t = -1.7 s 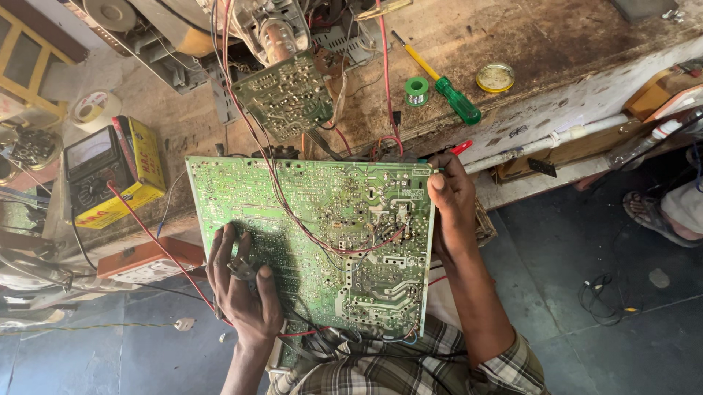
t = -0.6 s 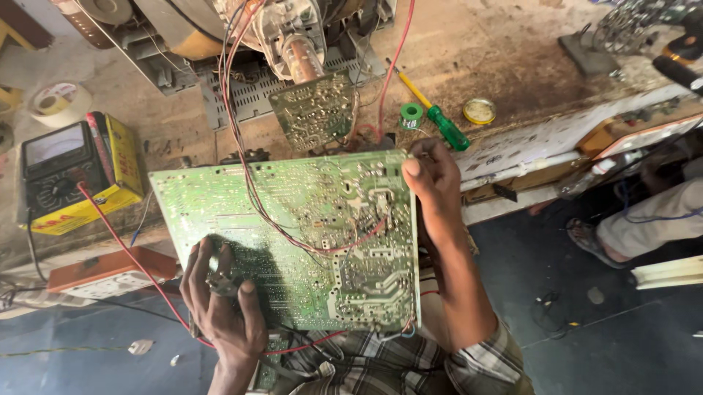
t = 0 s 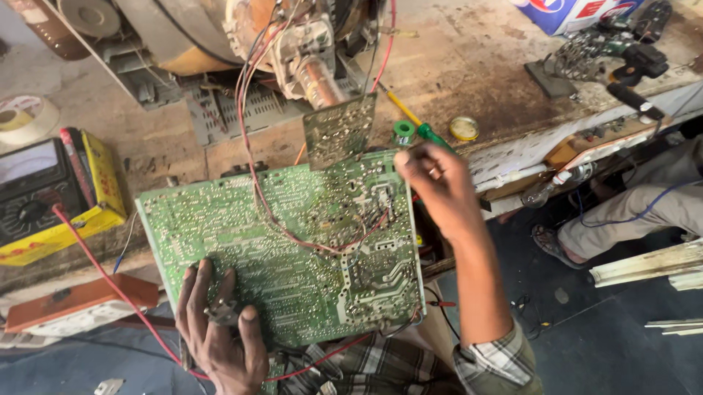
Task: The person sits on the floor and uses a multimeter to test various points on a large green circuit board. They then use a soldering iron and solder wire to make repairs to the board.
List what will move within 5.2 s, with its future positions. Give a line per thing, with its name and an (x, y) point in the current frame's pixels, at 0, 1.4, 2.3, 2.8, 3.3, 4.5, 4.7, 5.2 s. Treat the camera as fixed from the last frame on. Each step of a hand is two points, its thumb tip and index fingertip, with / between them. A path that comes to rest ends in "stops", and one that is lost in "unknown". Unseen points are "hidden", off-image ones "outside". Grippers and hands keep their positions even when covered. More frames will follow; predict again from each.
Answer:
green solder wire spool: (403, 133) (347, 294) (322, 270) (299, 246) (307, 247) stops
black-handled soldering iron: (618, 91) (618, 91) (618, 91) (661, 88) (665, 96) outside (695, 72) outside
two-pin plug with black cord: (223, 313) (316, 340) (312, 294) (292, 267) (300, 265) stops
left hand: (248, 304)/(228, 272) (353, 301)/(355, 263) (359, 269)/(345, 255) (335, 239)/(322, 230) (340, 238)/(331, 234) stops
right hand: (403, 159)/(406, 168) (366, 305)/(360, 286) (551, 153)/(558, 146) (664, 82)/(671, 87) (657, 92)/(671, 101) outside (699, 79)/(702, 94) outside

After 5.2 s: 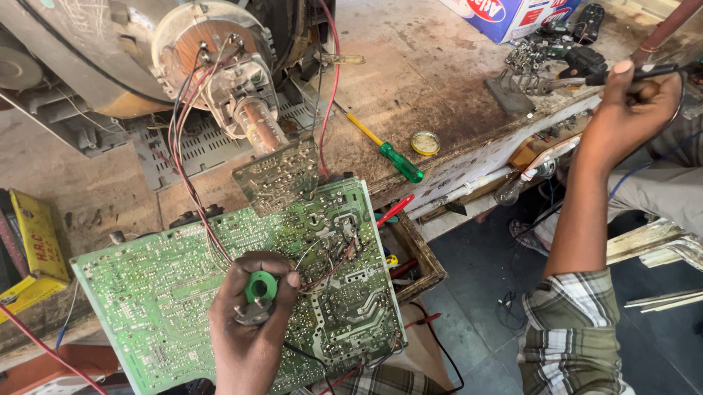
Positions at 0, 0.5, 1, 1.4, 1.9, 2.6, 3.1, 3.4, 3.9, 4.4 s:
black-handled soldering iron: (606, 76) (610, 73) (604, 73) (640, 85) (447, 221) (397, 236) (393, 239) (392, 248) (390, 257) (389, 256)
two-pin plug with black cord: (253, 313) (252, 312) (253, 311) (252, 311) (261, 311) (277, 300) stops
right hand: (617, 76)/(626, 84) (638, 57)/(630, 78) (630, 67)/(624, 84) (678, 89)/(664, 91) (506, 203)/(498, 215) (457, 215)/(454, 221) (455, 219)/(453, 222) (454, 230)/(453, 231) (451, 246)/(455, 237) (450, 245)/(452, 236)

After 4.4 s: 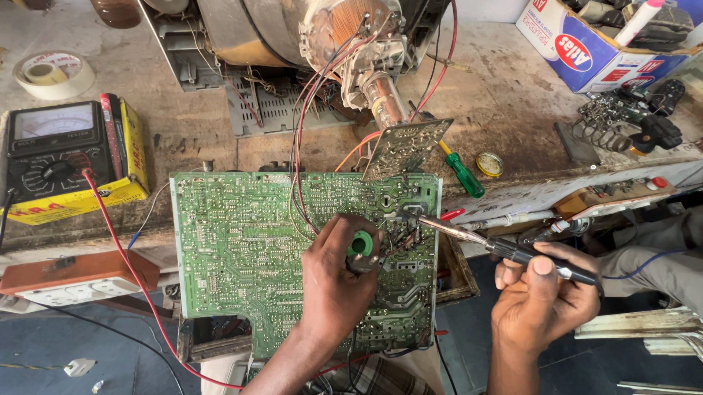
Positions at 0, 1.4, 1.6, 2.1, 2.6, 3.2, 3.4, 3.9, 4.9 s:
black-handled soldering iron: (504, 248) (502, 246) (505, 247) (505, 248) (505, 246) (507, 250) (504, 251) (505, 255) (533, 253)
right hand: (540, 260)/(539, 255) (539, 257)/(539, 252) (539, 257)/(540, 251) (540, 257)/(541, 251) (539, 257)/(542, 251) (543, 261)/(544, 254) (540, 262)/(540, 255) (536, 272)/(542, 261) (578, 262)/(571, 260)

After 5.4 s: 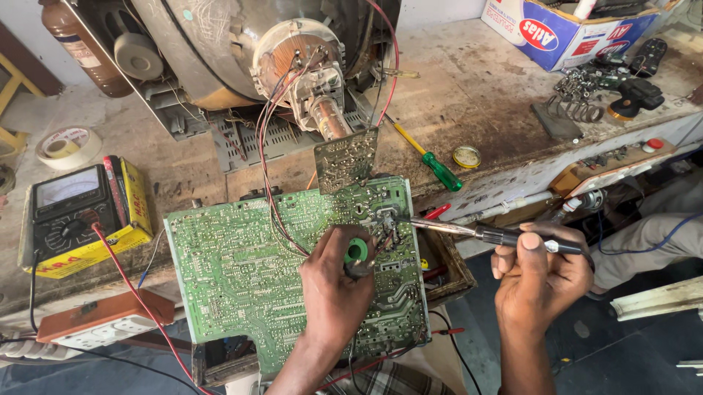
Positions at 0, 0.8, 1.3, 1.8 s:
right hand: (527, 238)/(527, 236) (516, 249)/(523, 238) (513, 250)/(522, 237) (510, 251)/(519, 235)

